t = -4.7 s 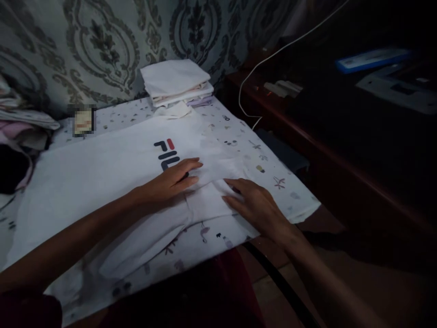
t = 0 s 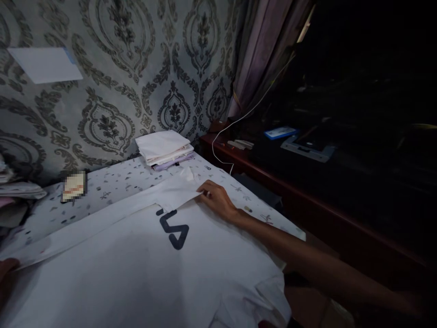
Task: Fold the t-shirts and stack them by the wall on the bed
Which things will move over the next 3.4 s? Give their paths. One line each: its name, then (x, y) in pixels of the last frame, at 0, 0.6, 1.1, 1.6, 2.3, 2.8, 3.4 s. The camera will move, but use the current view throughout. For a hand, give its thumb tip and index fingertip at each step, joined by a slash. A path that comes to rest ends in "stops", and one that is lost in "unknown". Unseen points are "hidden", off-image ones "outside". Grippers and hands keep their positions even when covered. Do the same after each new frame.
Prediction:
white FILA t-shirt: (133, 264) (133, 263) (143, 274) (137, 279) (145, 272) (129, 277) (138, 275)
right hand: (201, 195)/(197, 194) (186, 180)/(180, 174) (181, 184)/(182, 174) (181, 184)/(182, 176) (171, 189)/(172, 178) (179, 180)/(177, 181) (208, 203)/(201, 205)

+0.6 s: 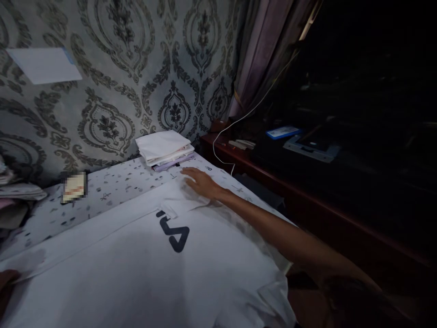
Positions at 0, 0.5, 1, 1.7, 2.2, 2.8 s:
white FILA t-shirt: (133, 266) (143, 277) (138, 282) (145, 274) (129, 280) (138, 279)
right hand: (187, 181)/(181, 175) (181, 185)/(182, 175) (182, 185)/(183, 176) (172, 190)/(173, 179) (179, 181)/(178, 182) (210, 204)/(202, 207)

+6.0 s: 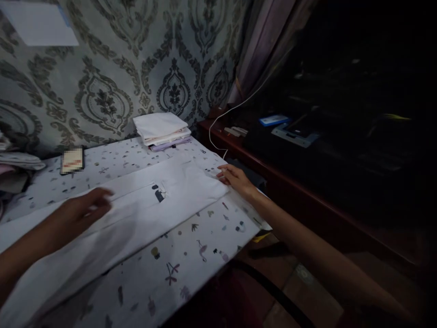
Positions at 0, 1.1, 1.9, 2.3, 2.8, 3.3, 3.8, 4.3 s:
white FILA t-shirt: (123, 219) (155, 199) (157, 201) (157, 209) (164, 206) (159, 205) (137, 210) (122, 202)
left hand: (109, 208)/(112, 201) (189, 165)/(183, 161) (189, 158)/(183, 164) (181, 166)/(177, 167) (180, 165)/(176, 167) (180, 166)/(176, 167) (175, 170)/(173, 168) (181, 187)/(177, 176)
right hand: (218, 168)/(216, 170) (225, 186)/(219, 178) (225, 185)/(219, 179) (225, 187)/(219, 177) (227, 187)/(221, 176) (232, 188)/(223, 182) (179, 174)/(176, 170) (178, 175)/(175, 167)

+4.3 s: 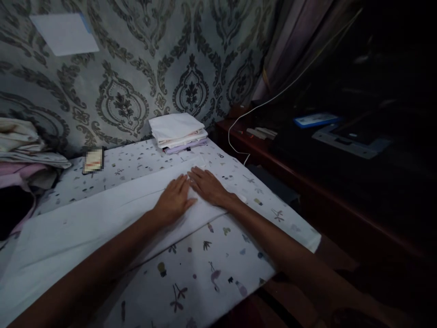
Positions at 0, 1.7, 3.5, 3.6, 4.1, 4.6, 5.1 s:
white FILA t-shirt: (130, 210) (124, 224) (92, 230) (92, 230) (92, 230) (87, 249) (92, 247)
left hand: (193, 196)/(189, 182) (30, 222)/(30, 216) (73, 266)/(77, 243) (94, 265)/(97, 238) (26, 290)/(25, 261) outside (5, 250)/(32, 232)

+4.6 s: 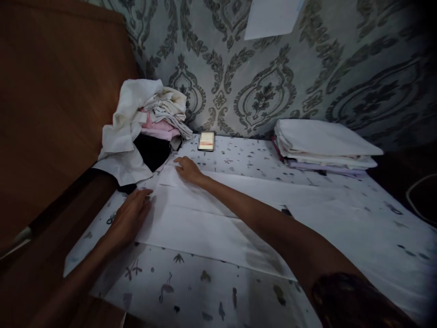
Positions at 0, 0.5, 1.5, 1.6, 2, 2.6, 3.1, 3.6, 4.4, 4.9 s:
white FILA t-shirt: (229, 228) (232, 229) (237, 223) (236, 222) (238, 222) (241, 225) (234, 225) (248, 221) (262, 229) (264, 228)
left hand: (152, 202)/(155, 195) (157, 182)/(167, 177) (171, 169)/(170, 169) (170, 167)/(170, 167) (176, 167)/(176, 162) (156, 179)/(156, 176) (148, 230)/(136, 239) (163, 220)/(152, 222) (253, 257)/(265, 264) (282, 272)/(281, 274)
right hand: (177, 169)/(174, 164) (174, 173)/(174, 177) (212, 176)/(203, 171) (224, 179)/(221, 170) (220, 184)/(219, 172) (204, 183)/(201, 178) (171, 175)/(166, 170) (176, 167)/(170, 161) (251, 180)/(250, 179) (257, 183)/(249, 174)

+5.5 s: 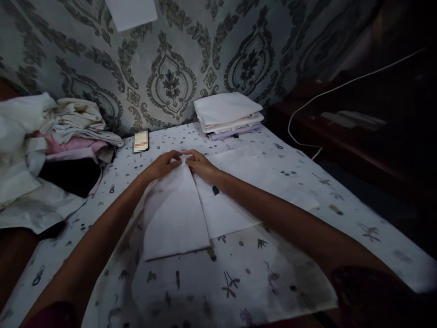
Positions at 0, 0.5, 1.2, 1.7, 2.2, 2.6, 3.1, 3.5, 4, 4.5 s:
white FILA t-shirt: (201, 199) (202, 199) (204, 196) (215, 193) (215, 191) (217, 193) (215, 190) (214, 199) (216, 202) (215, 203)
left hand: (179, 162)/(180, 158) (184, 164)/(181, 166) (184, 151)/(181, 155) (199, 154)/(196, 157) (204, 151)/(201, 156) (206, 175)/(207, 159) (209, 225)/(212, 200) (163, 166)/(164, 164) (163, 161)/(158, 163) (154, 168)/(155, 164)
right hand: (185, 161)/(181, 154) (208, 219)/(213, 245) (202, 224)/(207, 234) (231, 221)/(229, 222) (231, 221)/(229, 218) (231, 220)/(227, 212) (233, 216)/(229, 205) (194, 170)/(190, 162) (187, 169)/(190, 159) (187, 170)/(190, 159)

